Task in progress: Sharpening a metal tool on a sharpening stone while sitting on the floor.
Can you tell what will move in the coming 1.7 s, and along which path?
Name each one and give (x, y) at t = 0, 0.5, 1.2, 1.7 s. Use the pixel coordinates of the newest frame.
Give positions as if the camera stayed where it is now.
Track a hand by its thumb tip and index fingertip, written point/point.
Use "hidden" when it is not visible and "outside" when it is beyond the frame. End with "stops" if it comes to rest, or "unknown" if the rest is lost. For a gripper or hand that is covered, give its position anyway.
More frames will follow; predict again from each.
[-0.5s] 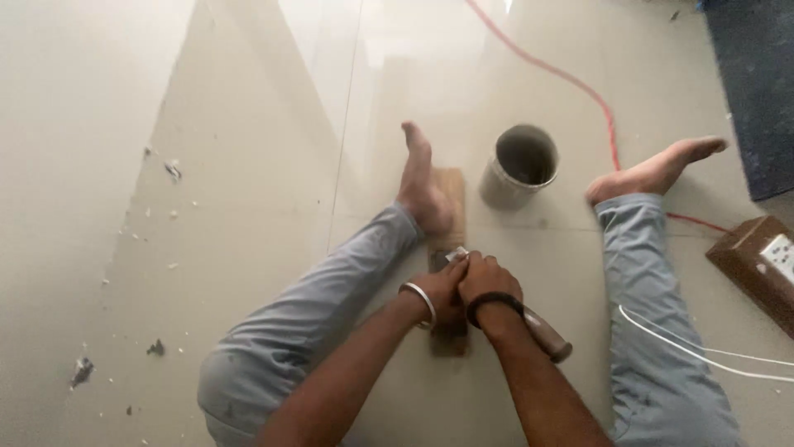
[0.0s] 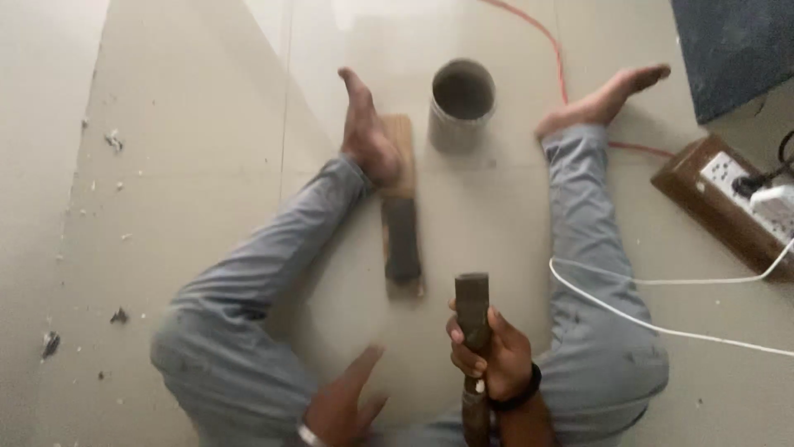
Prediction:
metal chisel with wooden handle: (474, 360) (465, 389) (455, 400) (436, 400)
left hand: (373, 97)/(367, 96) (413, 354)/(411, 324) (413, 358)/(425, 345) (413, 348)/(407, 354)
right hand: (491, 310)/(452, 308) (489, 343)/(436, 342) (473, 359)/(425, 360) (453, 352)/(414, 376)

